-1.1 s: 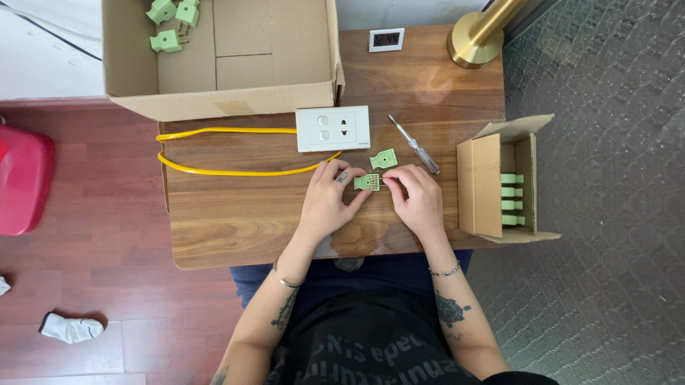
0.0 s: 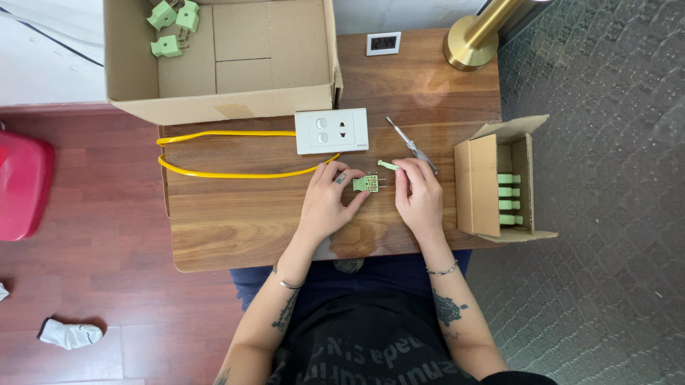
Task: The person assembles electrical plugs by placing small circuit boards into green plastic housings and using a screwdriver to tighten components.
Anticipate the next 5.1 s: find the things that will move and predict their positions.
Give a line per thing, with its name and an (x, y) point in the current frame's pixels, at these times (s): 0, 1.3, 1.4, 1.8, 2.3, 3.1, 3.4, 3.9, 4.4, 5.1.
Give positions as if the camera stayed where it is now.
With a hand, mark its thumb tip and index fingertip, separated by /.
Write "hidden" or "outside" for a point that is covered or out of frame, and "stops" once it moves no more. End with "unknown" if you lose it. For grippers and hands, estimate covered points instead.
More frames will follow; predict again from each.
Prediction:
green plug cover: (387, 165) (385, 168) (380, 174) (370, 183) (368, 184) (368, 185) (369, 186) (372, 185) (368, 191) (367, 191)
left hand: (365, 193)/(362, 176) (364, 194)/(362, 177) (363, 194)/(363, 176) (360, 194)/(363, 171) (357, 195)/(365, 172) (364, 193)/(366, 175) (365, 191)/(361, 184) (362, 196)/(361, 191) (355, 182)/(366, 180) (351, 174)/(352, 172)
right hand: (398, 169)/(392, 163) (385, 177)/(392, 160) (380, 183)/(384, 165) (373, 190)/(373, 173) (371, 192)/(372, 175) (371, 191)/(370, 177) (372, 194)/(373, 182) (377, 192)/(379, 186) (372, 195)/(377, 188) (372, 195)/(378, 187)

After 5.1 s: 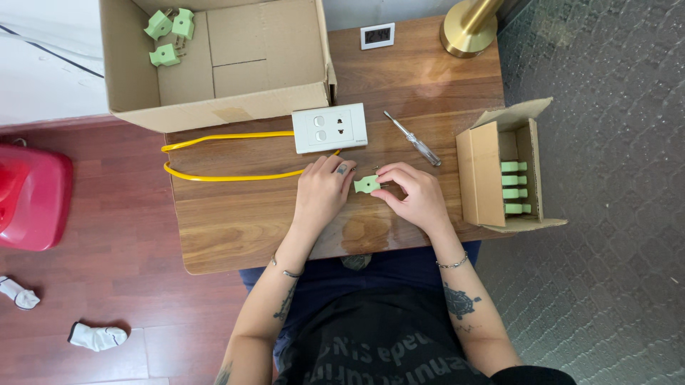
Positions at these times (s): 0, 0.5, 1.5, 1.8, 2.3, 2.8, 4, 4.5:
green plug body with metal prongs: (367, 185) (367, 184) (373, 182) (372, 181) (372, 182) (372, 183) (361, 162) (361, 162)
green plug cover: (367, 187) (367, 186) (373, 184) (372, 183) (373, 184) (373, 185) (362, 164) (362, 164)
left hand: (350, 171)/(352, 168) (352, 171)/(351, 169) (366, 189)/(367, 183) (365, 190)/(366, 188) (362, 190)/(365, 186) (359, 191)/(366, 186) (360, 175)/(358, 163) (358, 173)/(357, 162)
right hand: (372, 191)/(377, 183) (372, 190)/(378, 181) (373, 188)/(377, 181) (373, 188)/(377, 180) (372, 189)/(377, 180) (373, 192)/(376, 179) (378, 170)/(378, 168) (377, 168)/(378, 171)

